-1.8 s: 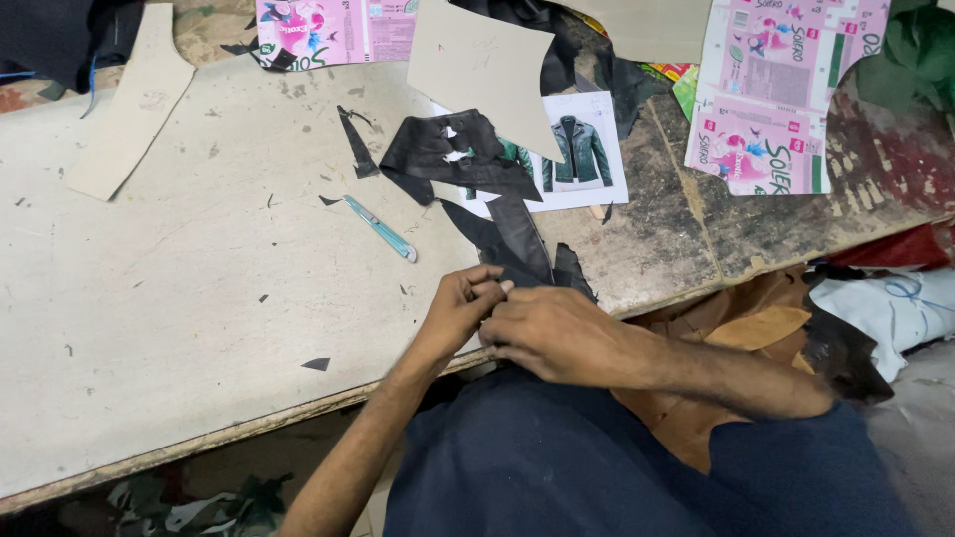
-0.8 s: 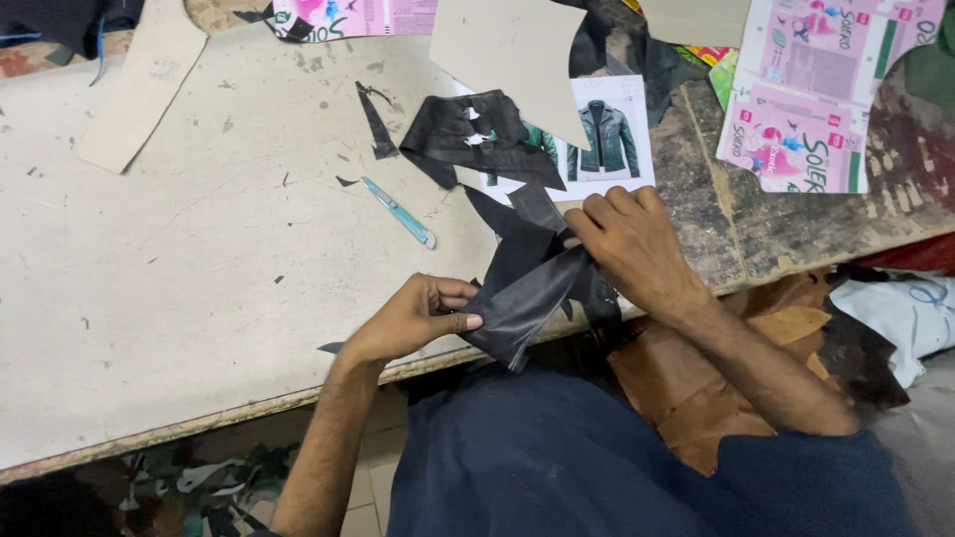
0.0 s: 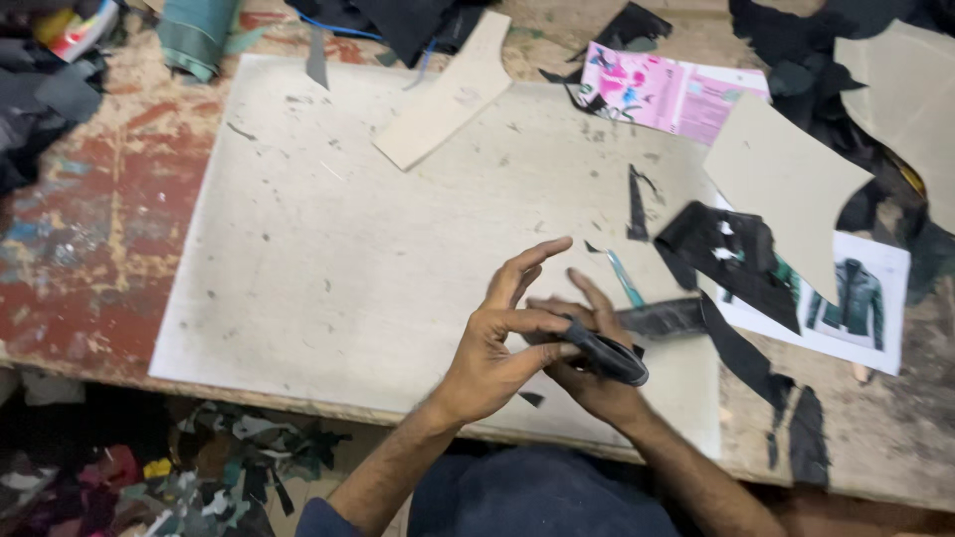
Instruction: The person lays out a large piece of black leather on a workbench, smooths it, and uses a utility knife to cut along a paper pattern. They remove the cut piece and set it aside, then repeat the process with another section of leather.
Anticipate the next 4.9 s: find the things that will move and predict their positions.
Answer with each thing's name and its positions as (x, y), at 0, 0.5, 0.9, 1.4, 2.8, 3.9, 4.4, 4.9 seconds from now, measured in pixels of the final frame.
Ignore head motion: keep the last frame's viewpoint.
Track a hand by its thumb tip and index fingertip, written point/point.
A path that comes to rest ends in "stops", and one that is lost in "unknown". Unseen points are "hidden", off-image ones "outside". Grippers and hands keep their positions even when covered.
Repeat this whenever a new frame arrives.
bunch of cut black leather strips: (619, 343) (429, 141) outside outside outside stops
bunch of black leather scraps: (728, 261) (728, 261) (728, 261) (728, 261) (740, 406) hidden hidden hidden
large ragged black hide with grey back: (813, 82) (813, 82) (813, 82) (813, 82) (813, 82) (907, 40) (594, 170) (344, 275)
large wide cardboard pattern: (907, 112) (907, 112) (907, 112) (907, 112) (907, 112) (907, 112) (891, 125) (874, 139)
left hand: (565, 347)/(573, 331) outside outside (453, 27)/(464, 2) (651, 211)/(657, 203) (873, 16)/(870, 3) unknown
right hand: (536, 362)/(569, 284) (394, 181)/(400, 179) outside (492, 125)/(490, 96) (772, 454)/(791, 437) outside (913, 421)/outside (625, 355)/(657, 308)

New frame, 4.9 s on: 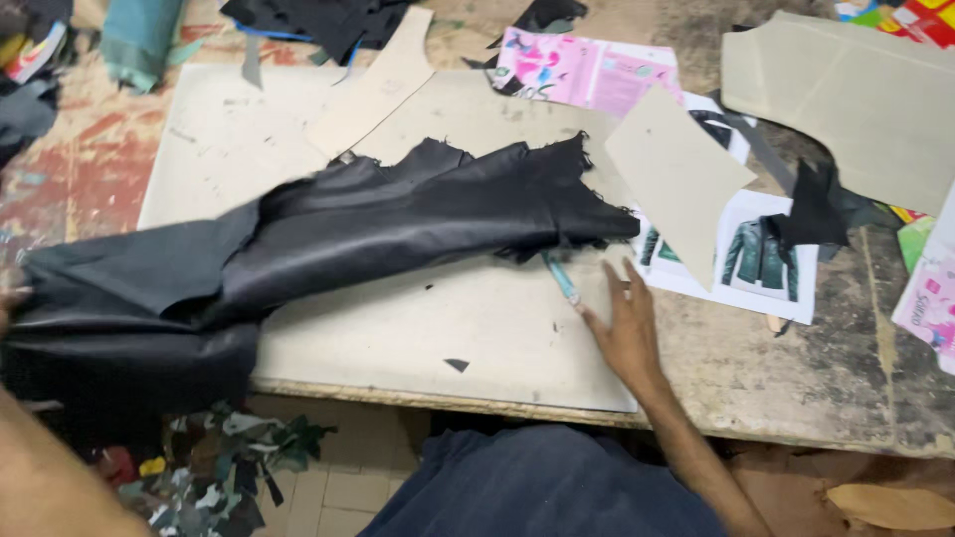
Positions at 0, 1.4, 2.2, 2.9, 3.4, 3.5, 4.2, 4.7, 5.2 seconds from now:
large ragged black hide with grey back: (306, 254) (318, 251) (221, 82) (326, 311) (264, 320) (234, 324) (161, 310) (130, 278) outside
left hand: (66, 258)/(23, 267) (126, 305)/(117, 315) outside (105, 387)/(102, 386) (33, 409)/(41, 409) (31, 402)/(43, 405) (63, 380)/(78, 375) outside/(17, 337) outside
right hand: (579, 310)/(607, 260) (584, 247)/(593, 249) (751, 170)/(749, 157) (634, 397)/(621, 387) (474, 370)/(477, 356) (401, 352)/(403, 341) (137, 280)/(132, 234) (330, 288)/(359, 273) outside

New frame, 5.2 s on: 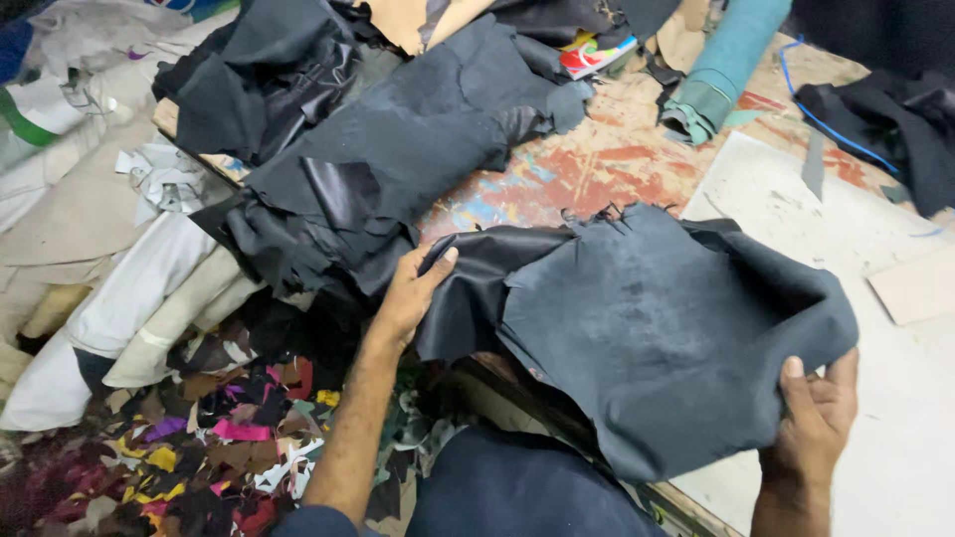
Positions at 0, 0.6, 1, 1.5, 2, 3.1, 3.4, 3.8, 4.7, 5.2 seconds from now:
large ragged black hide with grey back: (649, 336) (504, 70) (385, 68) (396, 7) (396, 7) (426, 127) (511, 111) (584, 137) (606, 294) (606, 294)
stack of dark grey hides: (395, 157) (395, 157) (395, 157) (395, 157) (395, 157) (395, 157) (418, 198) (462, 195) (464, 208) (474, 204)
left hand: (460, 257)/(469, 246) (460, 206)/(457, 152) (307, 92)/(248, 42) outside outside (363, 130)/(368, 126) (446, 223)/(449, 195) (500, 238)/(497, 213) (347, 109)/(332, 66) (386, 137)/(377, 148)
right hand: (793, 360)/(829, 314) (556, 25)/outside (400, 127)/(401, 89) (394, 166)/(399, 124) (386, 145)/(392, 106) (442, 212)/(458, 206) (483, 209)/(472, 214) (536, 298)/(570, 261) (583, 386)/(578, 362) (493, 295)/(507, 265)

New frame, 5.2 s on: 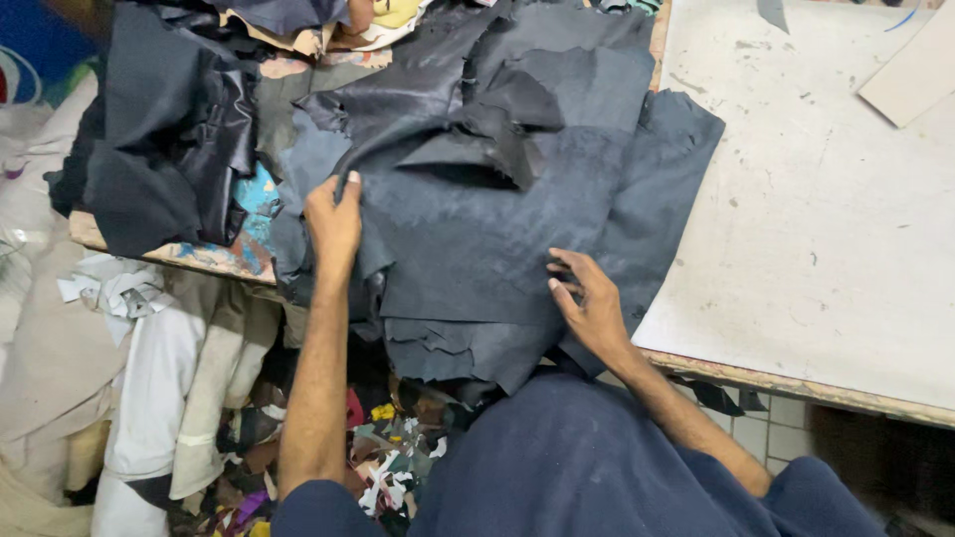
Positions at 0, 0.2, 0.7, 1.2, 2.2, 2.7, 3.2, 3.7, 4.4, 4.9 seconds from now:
stack of dark grey hides: (470, 194) (476, 198) (456, 208) (452, 189) stops
black leather sheet with notched edges: (477, 246) (477, 246) (522, 221) (722, 271) outside outside outside outside outside (893, 286)
left hand: (363, 177)/(358, 191) (347, 138)/(343, 159) (325, 177)/(306, 175) (406, 227)/(355, 196) (573, 255)/(586, 204) (779, 361)/(738, 347) (814, 370)/(776, 361) (863, 345)/(843, 353) (932, 274)/(903, 231) (728, 381)/(683, 366)
right hand: (550, 281)/(550, 247) (538, 280)/(542, 242) (511, 290)/(512, 277) (765, 364)/(768, 349) outside outside outside outside outside outside

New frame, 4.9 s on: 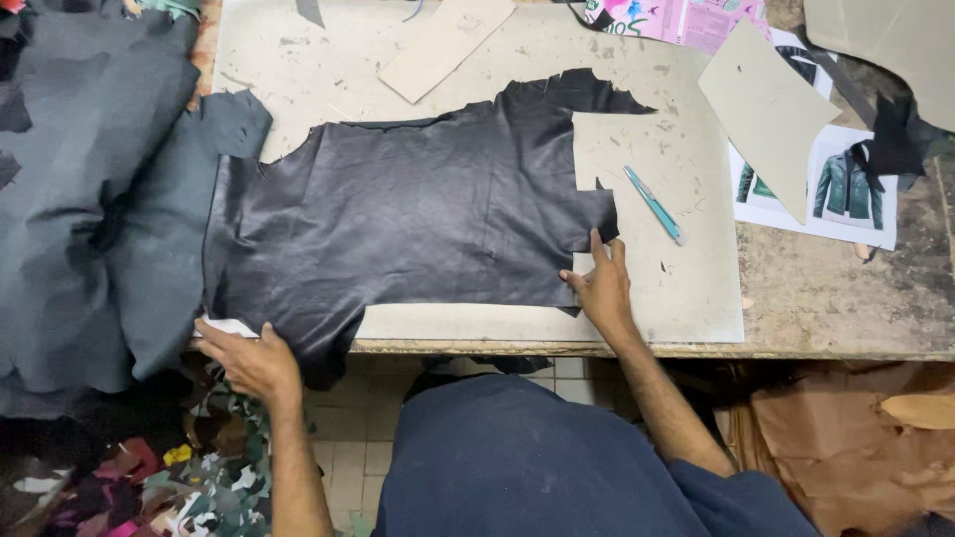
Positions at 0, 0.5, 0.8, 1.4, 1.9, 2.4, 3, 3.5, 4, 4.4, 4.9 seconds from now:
teal utility knife: (654, 206) (654, 206) (658, 191) (662, 211) (655, 289) (660, 282) (660, 329) (636, 276) (588, 133) (590, 129) (596, 329)
long narrow paper pattern: (445, 45) (445, 45) (445, 45) (445, 45) (491, 0) (565, 164) (551, 181) (554, 179) (548, 177) (553, 178) (558, 183)
left hand: (273, 325)/(197, 321) (598, 294)/(590, 240) (571, 305)/(596, 256) (595, 68)/(608, 32) (491, 39)/(451, 4) (561, 179)/(548, 130) (562, 203)/(540, 163) (564, 206)/(544, 164) (566, 204)/(542, 165) (569, 203)/(545, 164) (570, 207)/(550, 168)
right hand: (564, 273)/(595, 232) (628, 246)/(633, 220) (660, 202)/(666, 183) (657, 214)/(665, 197) (656, 280)/(665, 269) (663, 278)/(675, 264) (661, 336)/(655, 336) (638, 283)/(640, 298) (586, 140)/(596, 147) (596, 141)/(600, 133) (605, 337)/(609, 328)

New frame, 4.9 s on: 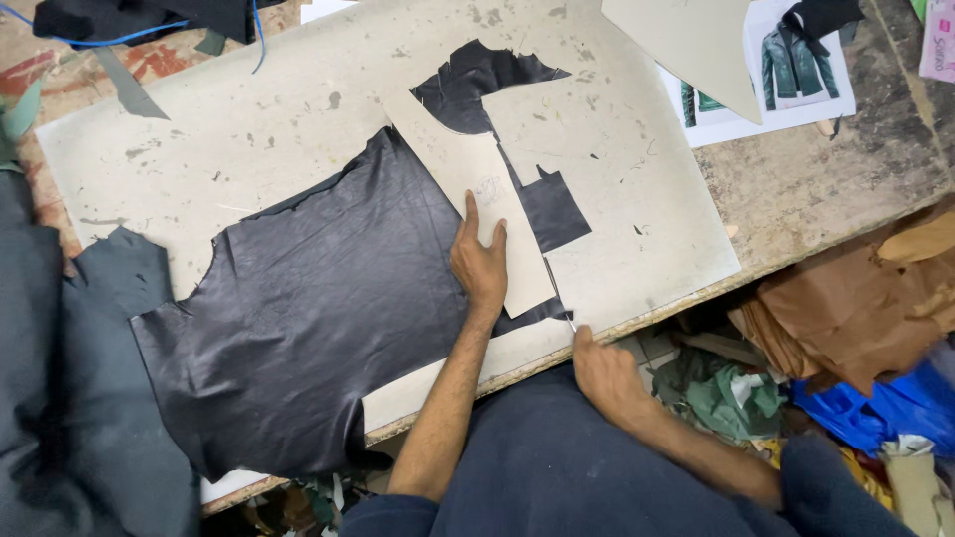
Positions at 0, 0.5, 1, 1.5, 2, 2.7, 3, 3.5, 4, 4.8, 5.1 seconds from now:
teal utility knife: (575, 330) (619, 169) (608, 249) (617, 280) (461, 181) (457, 208) (529, 366) (489, 144) (449, 115) (542, 263) (552, 261)
long narrow paper pattern: (480, 201) (444, 212) (422, 220) (425, 221) (420, 222) (414, 219) (417, 213) (358, 197) (347, 190) (348, 198) (356, 202)
square black leather offcut with tail: (552, 209) (604, 149) (620, 116) stops
left hand: (502, 224)/(465, 193) (468, 231)/(429, 195) (444, 239)/(403, 205) (444, 242)/(404, 207) (444, 244)/(402, 211) (440, 241)/(397, 208) (441, 241)/(401, 208) (383, 222)/(338, 192) (376, 219)/(331, 190) (378, 220)/(333, 191) (383, 229)/(338, 196)
right hand: (586, 340)/(586, 329) (612, 188)/(618, 189) (602, 261)/(614, 257) (616, 293)/(616, 277) (460, 194)/(461, 165) (457, 222)/(455, 198) (527, 382)/(519, 340) (502, 147)/(490, 139) (472, 114)/(448, 113) (527, 271)/(556, 256) (549, 268)/(562, 265)

